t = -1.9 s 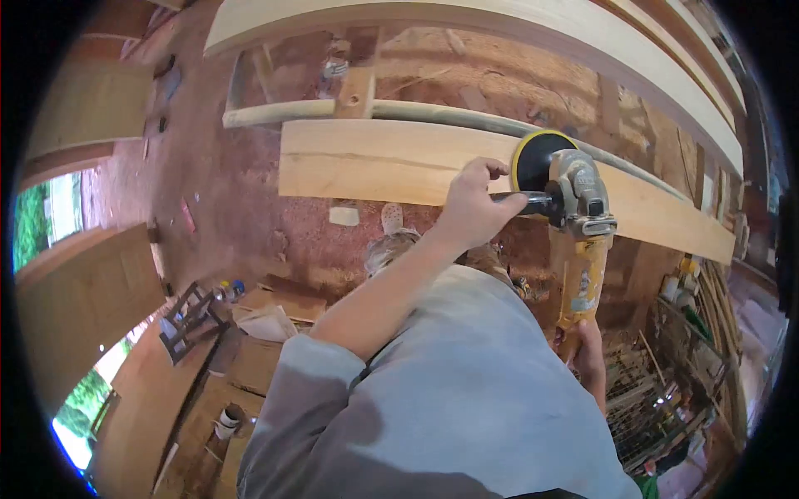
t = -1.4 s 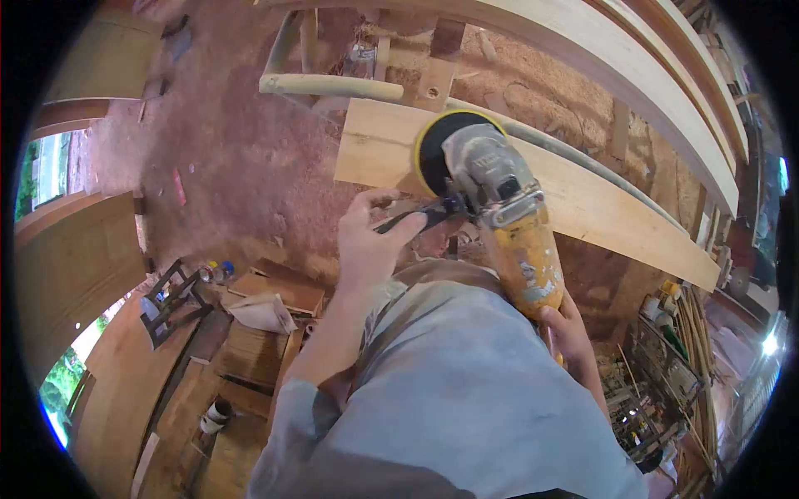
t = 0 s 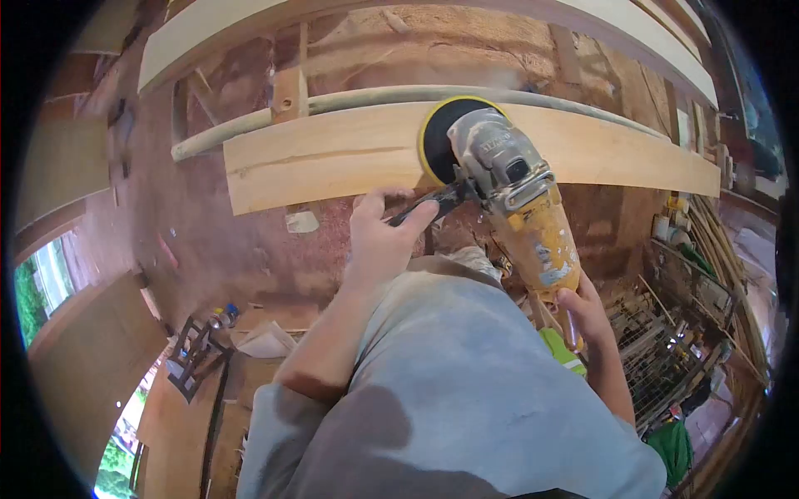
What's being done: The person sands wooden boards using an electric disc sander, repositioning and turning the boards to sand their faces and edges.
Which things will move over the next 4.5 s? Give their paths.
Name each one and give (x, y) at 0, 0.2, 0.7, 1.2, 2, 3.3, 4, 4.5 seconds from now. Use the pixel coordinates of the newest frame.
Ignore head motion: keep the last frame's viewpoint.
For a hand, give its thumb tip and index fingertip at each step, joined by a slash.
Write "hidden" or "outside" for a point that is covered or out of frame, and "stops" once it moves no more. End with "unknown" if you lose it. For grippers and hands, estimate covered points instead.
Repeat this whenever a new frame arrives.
yellow electric disc sander: (518, 200) (559, 210) (531, 242) (336, 239) (345, 261) (391, 222) (513, 268) (292, 275)
left hand: (425, 203)/(404, 195) (482, 200)/(457, 185) (449, 248)/(423, 241) (262, 296)/(251, 294) (223, 230)/(224, 227) (215, 215)/(204, 172) (451, 233)/(453, 213) (232, 300)/(236, 290)
right hand: (559, 289)/(554, 257) (577, 300)/(567, 272) (549, 331)/(542, 306) (418, 325)/(423, 270) (389, 379)/(409, 336) (406, 349)/(432, 306) (495, 364)/(507, 345) (362, 370)/(378, 334)

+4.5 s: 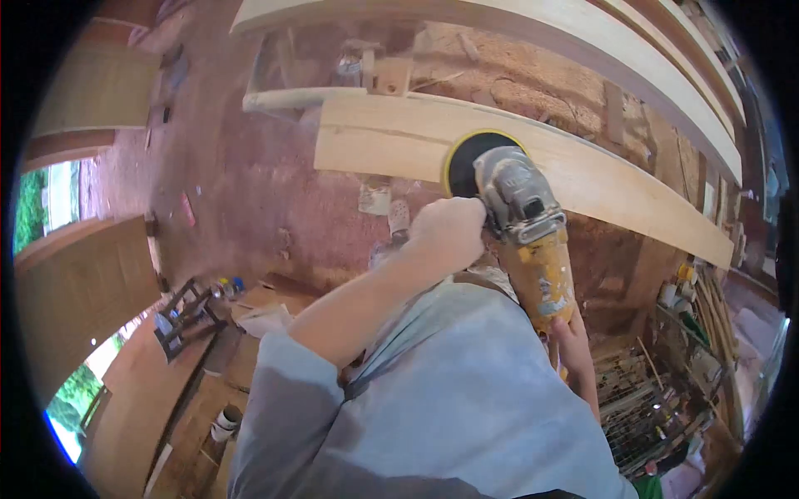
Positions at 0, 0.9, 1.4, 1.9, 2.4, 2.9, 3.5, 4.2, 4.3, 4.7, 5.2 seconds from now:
yellow electric disc sander: (531, 227) (425, 198) (548, 244) (545, 251) (578, 247) (493, 227) (450, 223) (420, 220) (410, 213) (506, 234) (597, 272)
left hand: (470, 232)/(467, 223) (361, 214)/(356, 207) (495, 235)/(488, 228) (509, 226)/(506, 214) (548, 217)/(540, 201) (449, 216)/(438, 206) (381, 239)/(374, 229) (367, 248)/(359, 240) (357, 242)/(351, 234) (450, 249)/(434, 242) (554, 264)/(549, 258)
right hand: (554, 315)/(555, 291) (485, 279)/(497, 244) (565, 323)/(568, 297) (524, 330)/(532, 313) (554, 316)/(555, 299) (497, 315)/(504, 291) (498, 312)/(507, 275) (497, 303)/(511, 259) (496, 298)/(507, 253) (562, 322)/(561, 285) (609, 346)/(601, 321)

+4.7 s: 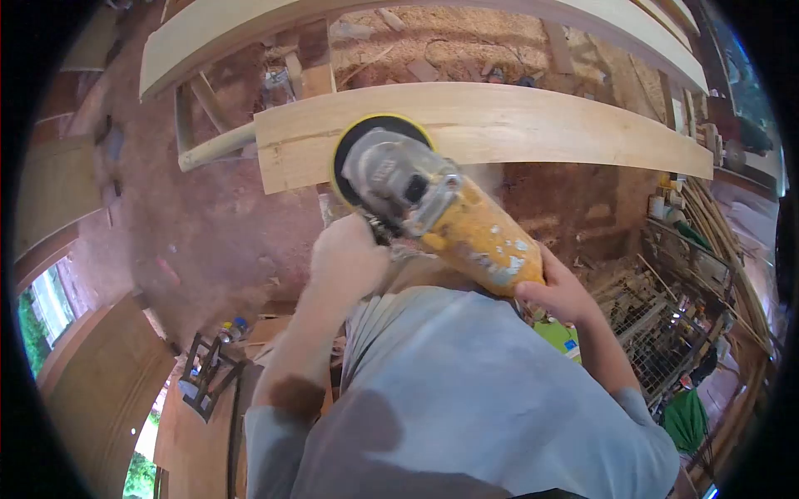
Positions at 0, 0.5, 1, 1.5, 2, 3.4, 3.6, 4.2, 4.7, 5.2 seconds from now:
yellow electric disc sander: (434, 207) (554, 217) (620, 212) (558, 192) (380, 188) (632, 182) (628, 175) (456, 155) (320, 152) (437, 142)
left hand: (380, 240)/(365, 236) (500, 223)/(493, 217) (591, 194)/(588, 187) (505, 201)/(494, 191) (332, 235)/(320, 231) (603, 169)/(597, 162) (597, 165)/(593, 159) (387, 192)/(375, 190) (279, 188)/(278, 185) (379, 175)/(364, 173)
right hand: (518, 285)/(515, 242) (587, 292)/(576, 263) (619, 280)/(604, 270) (590, 269)/(580, 242) (480, 252)/(473, 206) (642, 251)/(628, 237) (634, 251)/(620, 240) (535, 232)/(527, 195) (419, 208)/(439, 165) (523, 224)/(524, 184)

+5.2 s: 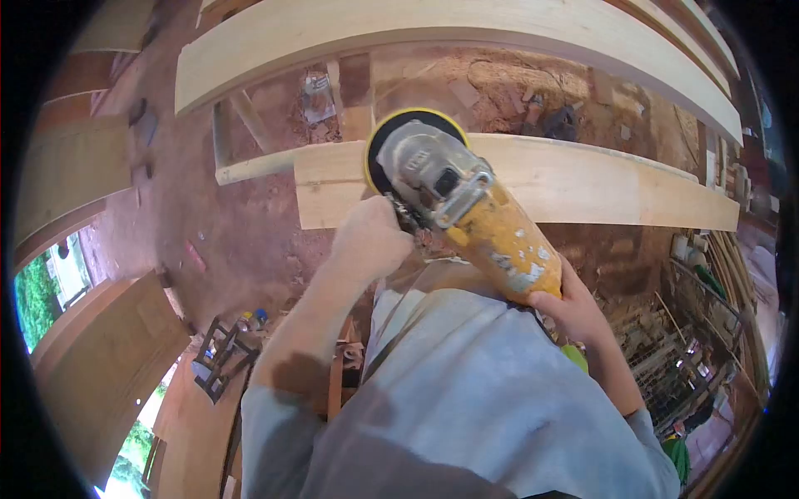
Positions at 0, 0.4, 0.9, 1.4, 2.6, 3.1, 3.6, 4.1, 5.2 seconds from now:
yellow electric disc sander: (462, 203) (539, 211) (553, 209) (576, 206) (242, 188) (318, 193) (568, 207) (652, 216) (346, 208)
left hand: (404, 230)/(391, 223) (480, 224)/(466, 216) (498, 203)/(484, 191) (533, 170)/(529, 164) (220, 207)/(219, 203) (282, 212)/(277, 210) (549, 183)/(554, 170) (641, 176)/(633, 157) (310, 218)/(305, 209)
right hand: (527, 295)/(539, 248) (580, 300)/(581, 265) (572, 302)/(573, 273) (572, 301)/(561, 292) (285, 248)/(318, 205) (387, 283)/(422, 234) (563, 301)/(567, 281) (640, 275)/(623, 268) (400, 308)/(432, 271)

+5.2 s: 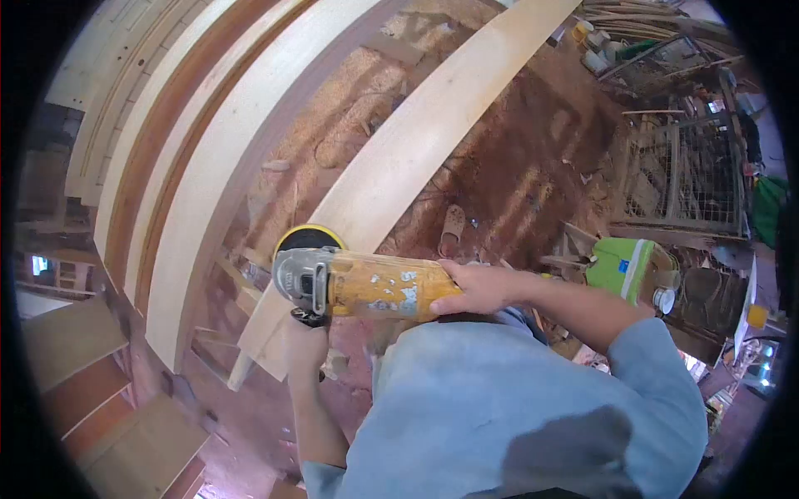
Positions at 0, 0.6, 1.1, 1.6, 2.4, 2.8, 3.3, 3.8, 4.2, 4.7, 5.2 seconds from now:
yellow electric disc sander: (340, 283) (400, 231) (485, 127) (550, 75) (349, 270) (296, 347) (271, 357) (303, 266) (402, 154) (509, 69) (544, 53)
long pale wooden board: (397, 166) (397, 166) (397, 166) (397, 166) (397, 166) (397, 166) (397, 166) (397, 166) (397, 166) (397, 166) (410, 134)
left hand: (326, 314)/(320, 312) (347, 285)/(344, 297) (427, 157)/(403, 174) (508, 69)/(480, 81) (344, 344)/(331, 360) (303, 407)/(306, 416) (273, 411)/(274, 415) (286, 334)/(285, 346) (362, 231)/(349, 253) (457, 91)/(429, 115) (368, 113)/(360, 132)
right hand: (433, 307)/(437, 265) (497, 264)/(490, 225) (566, 173)/(551, 158) (612, 137)/(599, 140) (456, 235)/(433, 208) (368, 325)/(358, 282) (335, 350)/(339, 308) (399, 245)/(394, 220) (508, 148)/(488, 139) (578, 101)/(562, 104) (589, 90)/(579, 102)

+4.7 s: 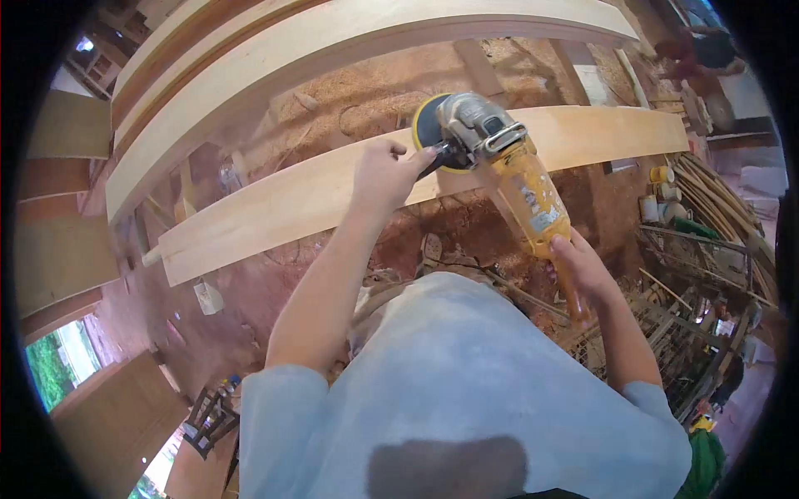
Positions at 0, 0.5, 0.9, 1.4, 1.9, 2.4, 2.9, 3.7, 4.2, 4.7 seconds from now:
yellow electric disc sander: (506, 160) (564, 166) (573, 171) (443, 176) (193, 249) (159, 259) (171, 245) (335, 182) (546, 147) (550, 177)
long pale wooden board: (418, 160) (412, 156) (412, 162) (328, 183) stops
left hand: (431, 150)/(400, 155) (365, 119)/(354, 130) (357, 132)/(347, 149) (311, 223)/(299, 226) (182, 283)/(179, 284) (151, 280)/(150, 279) (164, 266)/(164, 263) (302, 198)/(301, 199) (514, 146)/(490, 144) (482, 180)/(475, 174)
right hand: (553, 233)/(543, 224) (579, 230)/(565, 234) (586, 237)/(567, 246) (512, 262)/(505, 238) (244, 262)/(263, 249) (191, 274)/(216, 279) (207, 260)/(239, 261) (440, 239)/(438, 234) (601, 236)/(581, 242) (597, 267)/(574, 274)

